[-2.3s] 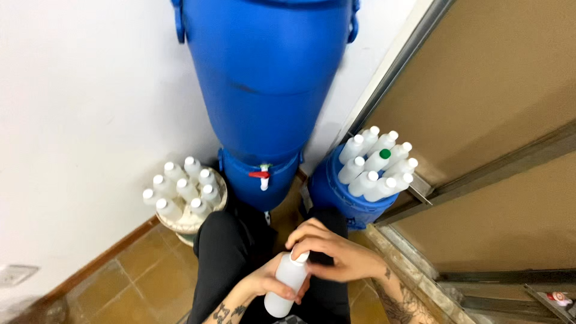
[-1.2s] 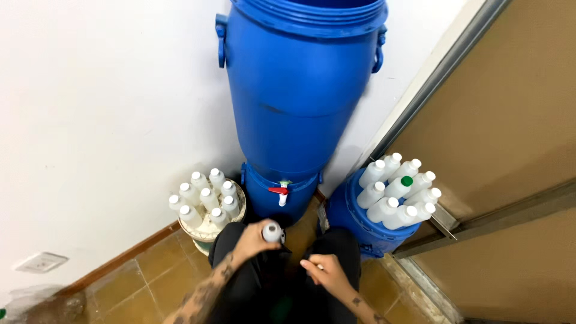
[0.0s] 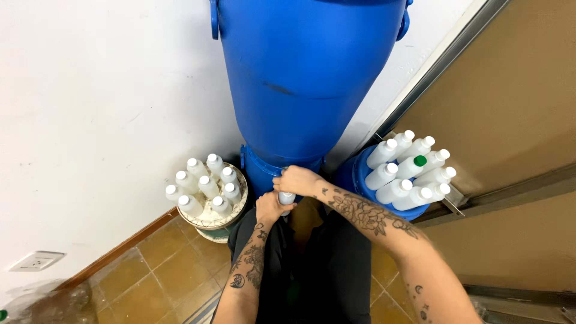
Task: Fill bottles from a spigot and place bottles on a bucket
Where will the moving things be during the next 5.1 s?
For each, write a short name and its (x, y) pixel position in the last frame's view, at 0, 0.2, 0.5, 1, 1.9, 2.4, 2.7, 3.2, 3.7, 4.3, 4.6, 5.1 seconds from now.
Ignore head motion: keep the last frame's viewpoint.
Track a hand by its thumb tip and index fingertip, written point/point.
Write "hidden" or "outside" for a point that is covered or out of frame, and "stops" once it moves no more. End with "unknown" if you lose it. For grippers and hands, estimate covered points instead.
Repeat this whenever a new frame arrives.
right hand: (285, 183)/(284, 187) (286, 185)/(286, 188) (288, 186)/(287, 189) (328, 212)/(326, 208) (337, 212)/(340, 210) stops

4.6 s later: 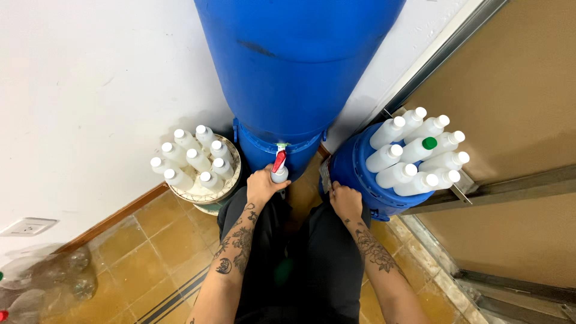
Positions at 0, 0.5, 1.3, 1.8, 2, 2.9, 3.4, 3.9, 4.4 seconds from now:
right hand: (332, 190)/(336, 190) (332, 191)/(336, 188) (333, 191)/(337, 192) (333, 191)/(337, 192) (331, 190)/(337, 193) (330, 192)/(338, 195) (330, 193)/(337, 193) (330, 193)/(332, 193) (301, 174)/(305, 173)

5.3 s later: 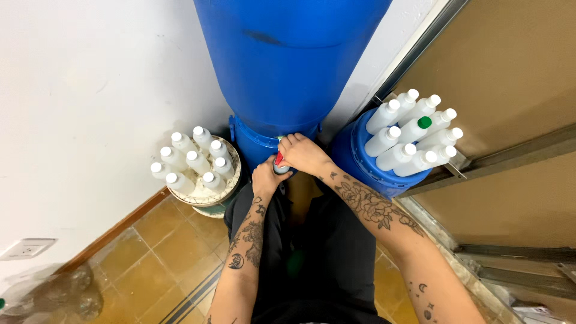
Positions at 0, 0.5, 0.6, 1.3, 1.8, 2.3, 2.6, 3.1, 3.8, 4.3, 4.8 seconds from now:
translucent white plastic bottle: (281, 167) (280, 169) (278, 169) (287, 182) (270, 202) (215, 244) (196, 249) (198, 242) (191, 200) (203, 186) (197, 189)
translucent white plastic bottle: (214, 183) (214, 183) (214, 183) (214, 183) (214, 183) (214, 183) (214, 183) (214, 183) (217, 177) (252, 195) (297, 216)
white screw cap: hidden hidden hidden (309, 178) (274, 199) (212, 242) (172, 264) (191, 243) (188, 198) (199, 180) (194, 182)
white screw cap: (209, 176) (209, 176) (209, 176) (209, 176) (209, 176) (209, 176) (209, 176) (209, 176) (237, 184) (267, 193) (315, 214)
red spigot handle: (279, 158) (273, 155) (270, 148) (275, 147) stops
left hand: (291, 175)/(279, 161) (289, 176)/(275, 166) (289, 175)/(275, 162) (293, 193)/(287, 172) (288, 209)/(274, 192) (246, 249)/(235, 224) (229, 248)/(215, 225) (227, 243)/(211, 223) (209, 200)/(191, 186) (217, 189)/(198, 176) (209, 191)/(187, 180)
right hand: (279, 165)/(285, 147) (273, 156)/(284, 152) (272, 151)/(279, 154) (301, 178)/(299, 172) (276, 199)/(269, 195) (224, 242)/(225, 225) (197, 249)/(195, 241) (212, 239)/(208, 227) (213, 186)/(210, 176) (261, 199)/(259, 184) (308, 217)/(310, 207)

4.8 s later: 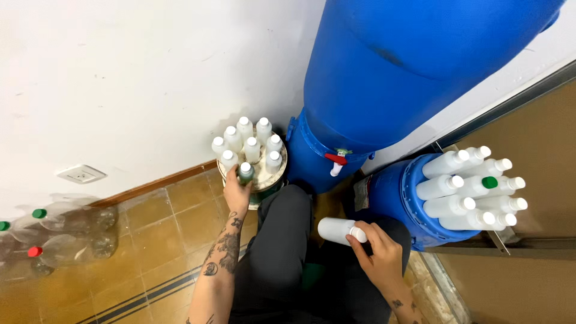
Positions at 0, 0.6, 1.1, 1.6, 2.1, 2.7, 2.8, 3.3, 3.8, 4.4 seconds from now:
translucent white plastic bottle: (337, 230) (336, 249) (342, 284) (345, 283) (324, 277) (326, 219) (319, 204) (318, 182) stops
white screw cap: (360, 235) (348, 241) (373, 271) (373, 264) (367, 270) (380, 223) (372, 209) hidden hidden hidden
left hand: (252, 181)/(237, 164) (343, 264)/(338, 235) (345, 306)/(354, 293) (350, 305)/(360, 290) (316, 269)/(334, 300) (337, 228)/(336, 219) (333, 214)/(323, 196) (326, 199)/(320, 175) stops
right hand: (350, 236)/(355, 227) (336, 246)/(343, 239) (363, 275)/(364, 273) (353, 272)/(365, 264) (363, 275)/(355, 276) (377, 228)/(367, 228) (369, 213)/(358, 210) (349, 178)/(345, 171) (327, 162)/(321, 159) (330, 166)/(330, 175)

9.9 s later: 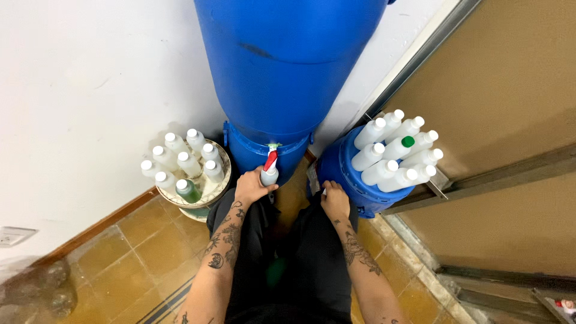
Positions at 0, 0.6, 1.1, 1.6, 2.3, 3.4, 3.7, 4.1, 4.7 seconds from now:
right hand: (324, 195)/(324, 188) (326, 195)/(326, 188) (322, 194)/(326, 181) (321, 194)/(323, 186) (322, 195)/(323, 190) (320, 193)/(322, 189) (322, 195)/(321, 190) (283, 171)/(280, 156) (269, 172)/(270, 153)

